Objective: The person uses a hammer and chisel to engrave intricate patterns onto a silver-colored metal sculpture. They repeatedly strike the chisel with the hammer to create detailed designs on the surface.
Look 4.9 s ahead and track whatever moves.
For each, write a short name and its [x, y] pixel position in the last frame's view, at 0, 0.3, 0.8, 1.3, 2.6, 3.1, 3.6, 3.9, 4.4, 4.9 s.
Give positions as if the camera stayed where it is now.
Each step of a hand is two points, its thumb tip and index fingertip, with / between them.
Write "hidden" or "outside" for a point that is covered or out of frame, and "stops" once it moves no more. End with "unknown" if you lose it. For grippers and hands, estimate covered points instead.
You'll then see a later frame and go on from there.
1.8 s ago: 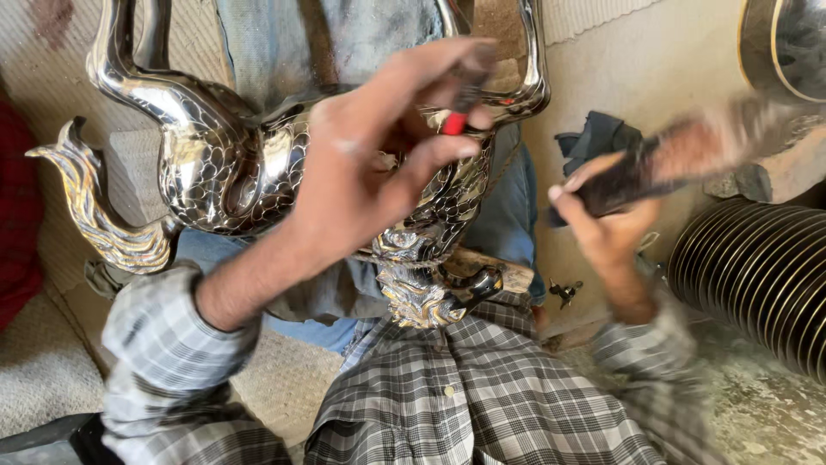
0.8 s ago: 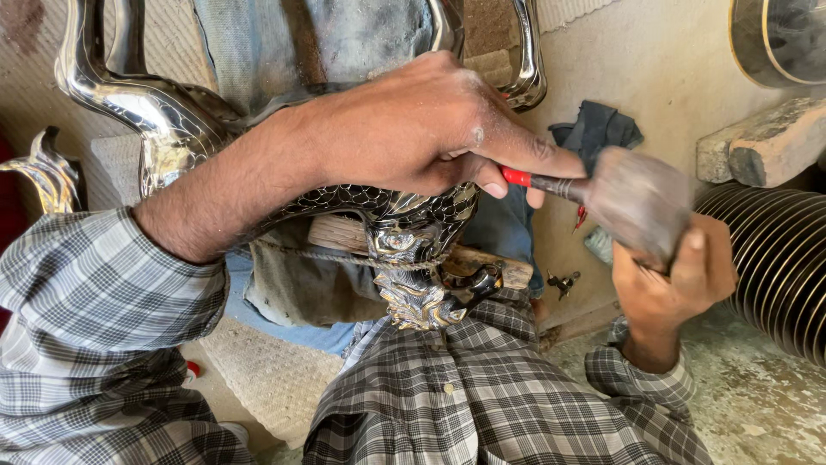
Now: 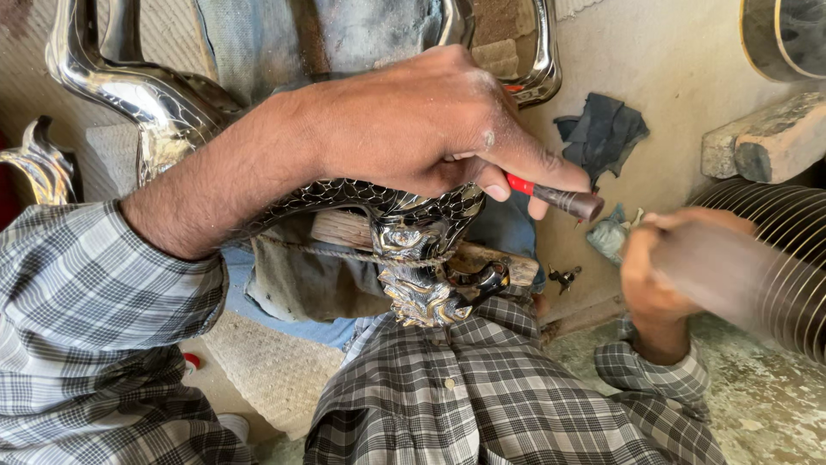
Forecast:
metal chisel with red band: [530, 189] [528, 161] [505, 116] [448, 99] [508, 144] [521, 168] [513, 198] [514, 196] [502, 132] [446, 118]
dark wooden mallet: [736, 278] [709, 195] [763, 107] [687, 54] [663, 142] [746, 226] [636, 251] [713, 276] [647, 127] [758, 83]
left hand: [488, 184]/[591, 180] [485, 164]/[588, 141] [461, 125]/[516, 70] [450, 115]/[442, 49] [482, 138]/[545, 112] [448, 158]/[568, 142] [452, 188]/[561, 197] [451, 190]/[563, 190] [445, 148]/[522, 101] [452, 130]/[457, 82]
right hand: [660, 225]/[711, 226] [652, 199]/[748, 200] [685, 160]/[721, 143] [707, 135]/[719, 143] [680, 187]/[714, 169] [668, 193]/[720, 187] [611, 215]/[668, 211] [615, 210]/[650, 199] [648, 167]/[708, 128] [696, 136]/[704, 125]

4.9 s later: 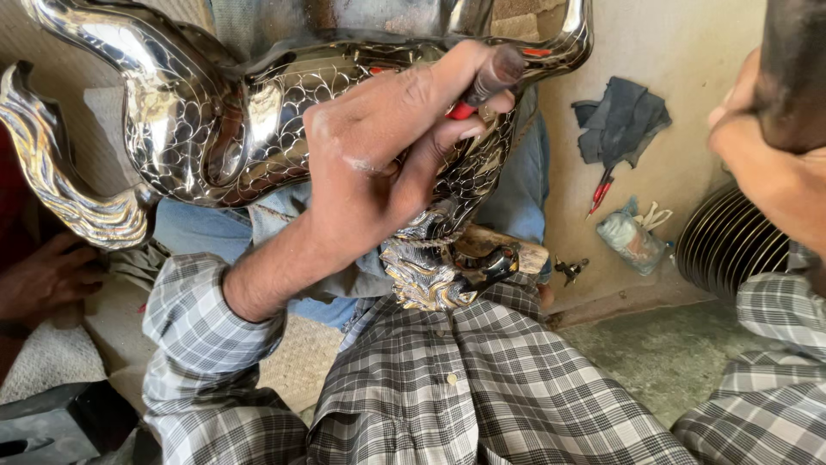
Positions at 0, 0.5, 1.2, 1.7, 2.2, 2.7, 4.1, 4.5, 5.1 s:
metal chisel with red band: [470, 103] [438, 128] [508, 108] [529, 140] [530, 185] [530, 185] [458, 111] [496, 128] [516, 167]
dark wooden mallet: [794, 71] [614, 62] [795, 98] [693, 135] [739, 255] [654, 209] [791, 115] [763, 201] [651, 173]
left hand: [473, 116]/[486, 63] [451, 124]/[443, 71] [491, 121]/[529, 75] [472, 131]/[561, 110] [463, 161]/[586, 166] [466, 175]/[595, 175] [459, 130]/[463, 62] [472, 136]/[526, 93] [455, 147]/[566, 141]
right hand: [722, 126]/[731, 115] [700, 119]/[711, 86] [707, 177]/[768, 135] [695, 184]/[763, 158] [648, 191]/[689, 190] [645, 194]/[713, 189] [702, 179]/[698, 154] [703, 198]/[720, 204] [688, 190]/[723, 196]

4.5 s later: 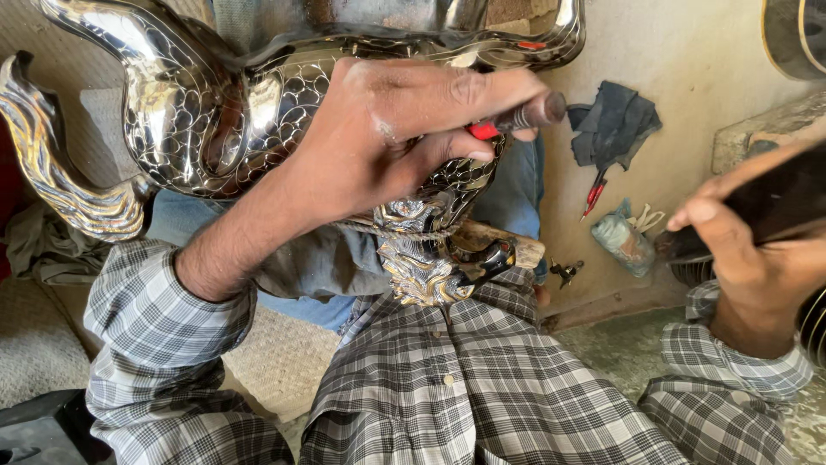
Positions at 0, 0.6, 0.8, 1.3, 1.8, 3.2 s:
metal chisel with red band: [496, 127] [516, 166] [513, 185] [510, 191] [502, 148] [496, 195]
dark wooden mallet: [764, 204] [652, 175] [642, 207] [739, 281] [640, 144] [636, 221]
left hand: [472, 135]/[525, 91] [455, 146]/[565, 140] [465, 159]/[565, 166] [457, 179]/[564, 179] [456, 146]/[533, 114] [439, 167]/[540, 166]
right hand: [704, 201]/[721, 207] [689, 192]/[723, 198] [659, 198]/[694, 184] [645, 216]/[674, 200] [663, 183]/[739, 146] [630, 207]/[692, 188]

